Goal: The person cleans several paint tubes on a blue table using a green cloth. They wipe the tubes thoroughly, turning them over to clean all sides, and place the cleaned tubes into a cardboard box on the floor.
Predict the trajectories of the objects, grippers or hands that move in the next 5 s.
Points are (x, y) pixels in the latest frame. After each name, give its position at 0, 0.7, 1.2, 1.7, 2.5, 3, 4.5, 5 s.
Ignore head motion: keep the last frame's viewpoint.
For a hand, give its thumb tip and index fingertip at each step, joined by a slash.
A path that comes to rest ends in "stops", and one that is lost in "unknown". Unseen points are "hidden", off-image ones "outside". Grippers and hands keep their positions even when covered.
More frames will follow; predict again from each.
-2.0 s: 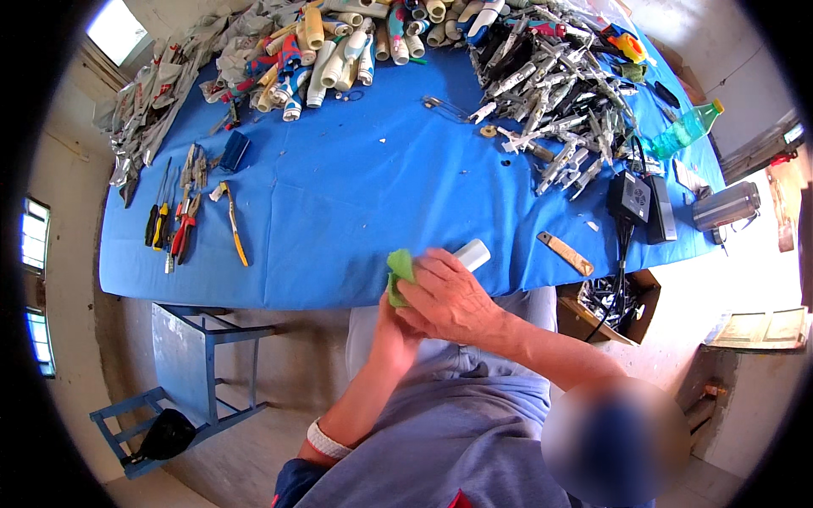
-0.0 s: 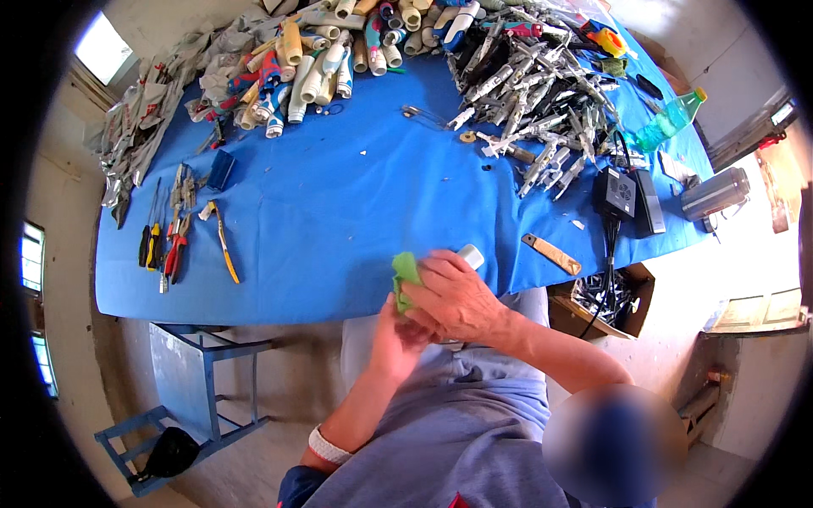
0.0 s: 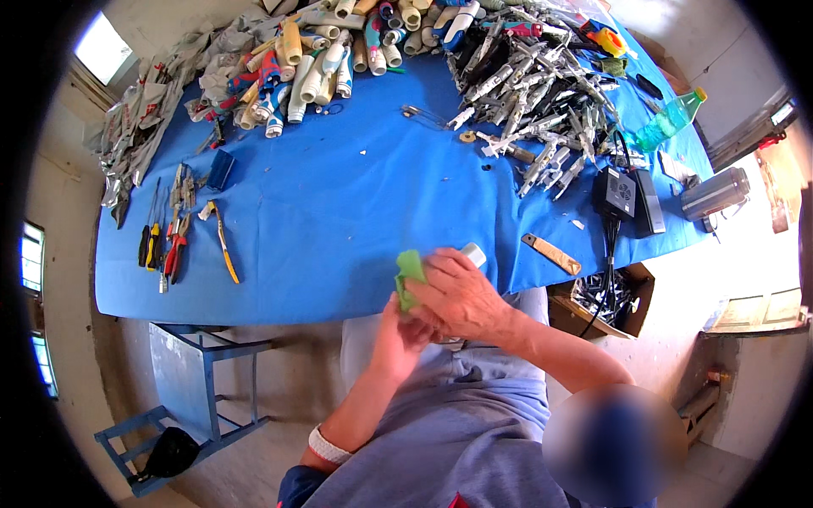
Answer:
green cloth: (409, 277) (467, 232) (447, 249) (483, 198) (495, 233) stops
white plastic tube: (464, 262) (438, 290) (432, 300) (434, 289) (436, 295) (570, 264) hidden hidden
left hand: (387, 290)/(412, 319) (396, 301)/(415, 329) (404, 313)/(419, 337) (390, 310)/(411, 332) (414, 327)/(429, 342) (432, 351)/(431, 368) (418, 310)/(419, 332) (348, 184)/(349, 216)
right hand: (418, 307)/(411, 281) (471, 255)/(468, 246) (456, 268)/(456, 259) (481, 221)/(478, 212) (439, 296)/(442, 288) (588, 276)/(583, 232) (471, 179)/(473, 169) (475, 227)/(477, 216)

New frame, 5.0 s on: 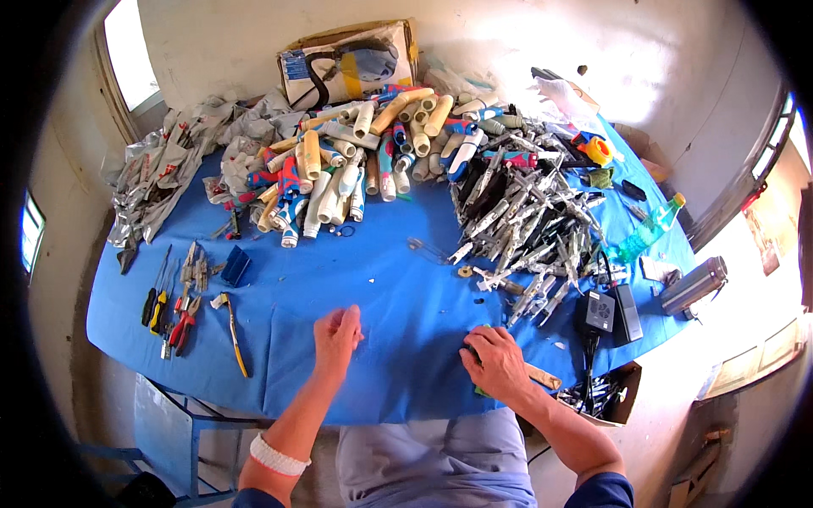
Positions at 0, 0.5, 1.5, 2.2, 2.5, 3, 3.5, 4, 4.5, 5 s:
green cloth: (481, 361) (481, 361) (481, 361) (481, 361) (481, 361) (481, 361) (474, 353) (473, 330) (442, 316) (413, 333)
slim grey metallic tube-shaped part: hidden hidden (523, 287) (433, 336) (432, 330) (434, 331) (424, 321) (431, 331) (421, 337) (419, 332)
left hand: (357, 309)/(356, 336) (407, 343)/(393, 352) (398, 338)/(383, 350) (388, 329)/(374, 346) (399, 338)/(384, 348) (405, 350)/(394, 350) (404, 347)/(394, 348) (408, 355)/(402, 355) (408, 351)/(398, 356) (412, 358)/(399, 362)
right hand: (467, 352)/(469, 342) (455, 360)/(463, 347) (516, 317)/(532, 299) (468, 324)/(461, 319) (463, 309)/(457, 306) (466, 308)/(463, 301) (481, 363)/(484, 347) (478, 332)/(482, 317) (441, 331)/(437, 322) (424, 339)/(418, 332)

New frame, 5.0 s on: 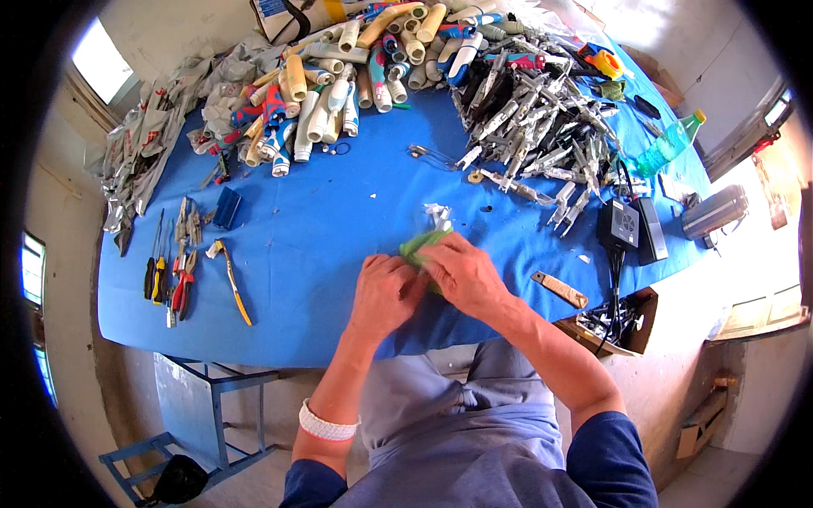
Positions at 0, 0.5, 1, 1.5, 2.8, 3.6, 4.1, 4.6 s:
green cloth: (423, 249) (431, 225) (410, 247) (445, 229) (457, 230) (501, 219) (449, 250) (447, 240)
slim grey metallic tube-shaped part: (429, 248) (432, 250) (429, 245) (432, 253) (441, 255) (456, 250) (438, 268) (441, 268)
right hand: (436, 255)/(428, 248) (444, 231)/(441, 221) (436, 257)/(425, 244) (445, 234)/(443, 222) (459, 221)/(459, 219) (504, 214)/(503, 209) (450, 255)/(449, 248) (457, 244)/(455, 236)

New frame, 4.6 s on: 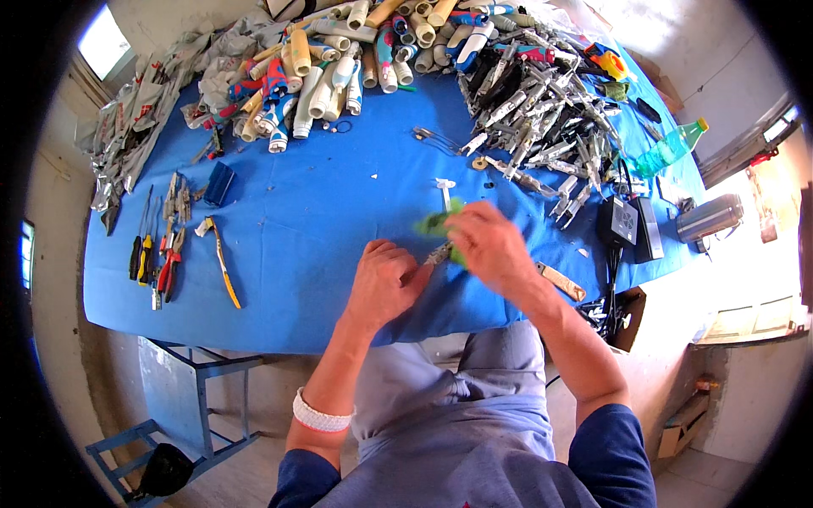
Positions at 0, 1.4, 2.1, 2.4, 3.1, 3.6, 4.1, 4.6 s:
green cloth: (443, 227) (460, 246) (448, 255) (455, 248) (442, 243) (429, 223) (430, 228) (487, 206)
slim grey metallic tube-shaped part: (440, 254) (444, 258) (430, 262) (446, 241) (420, 233) (416, 253) (414, 258) (431, 249)
right hand: (457, 231)/(456, 222) (470, 253)/(466, 244) (464, 261)/(458, 244) (452, 252)/(451, 229) (451, 220)/(445, 224) (446, 197)/(431, 200) (443, 209)/(423, 216) (502, 190)/(476, 195)

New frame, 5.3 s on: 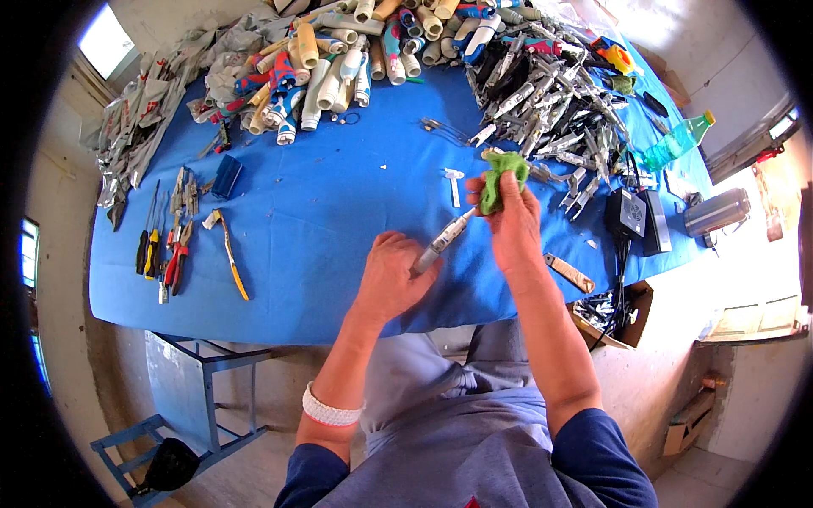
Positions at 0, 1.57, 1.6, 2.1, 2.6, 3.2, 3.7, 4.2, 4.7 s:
green cloth: (500, 179) (438, 235) (433, 238) (489, 192) (484, 201) (442, 231) (450, 229) (436, 246) (461, 245)
slim grey metallic tube-shaped part: (442, 240) (446, 236) (446, 235) (444, 241) (443, 242) (434, 252) (435, 251) (423, 264) (437, 257)
right hand: (509, 173)/(484, 178) (435, 261)/(437, 244) (433, 261)/(436, 245) (487, 213)/(492, 204) (487, 216)/(488, 210) (461, 246)/(454, 236) (470, 243)/(463, 230) (447, 257)/(439, 234) (474, 251)/(457, 229)

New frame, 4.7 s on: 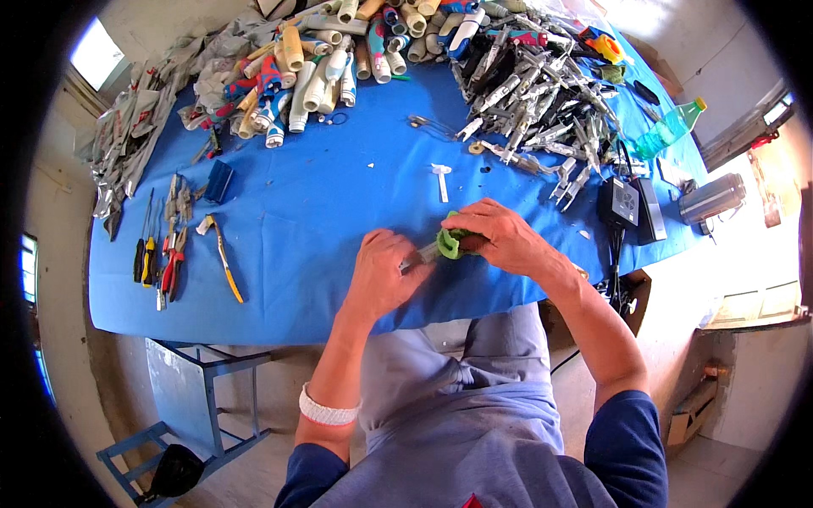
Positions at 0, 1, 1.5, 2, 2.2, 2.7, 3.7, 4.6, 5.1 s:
green cloth: (451, 240) (434, 257) (454, 238) (438, 255) (466, 240) (458, 232) (454, 226) (466, 225) (463, 250)
slim grey metallic tube-shaped part: (428, 253) (410, 263) (435, 251) (423, 252) (439, 244) (431, 241) (432, 242) (446, 244) (442, 248)
left hand: (430, 268)/(410, 266) (423, 267)/(410, 261) (425, 259)/(413, 263) (416, 256)/(410, 258) (424, 254)/(412, 261) (418, 249)/(407, 264) (408, 248)/(404, 275) (417, 251)/(409, 269) (421, 248)/(405, 269)
right hand: (465, 246)/(447, 224) (457, 248)/(440, 228) (460, 232)/(454, 216) (452, 253)/(439, 227) (474, 238)/(461, 213) (465, 226)/(454, 207) (464, 214)/(457, 206) (471, 232)/(466, 215) (467, 250)/(460, 228)

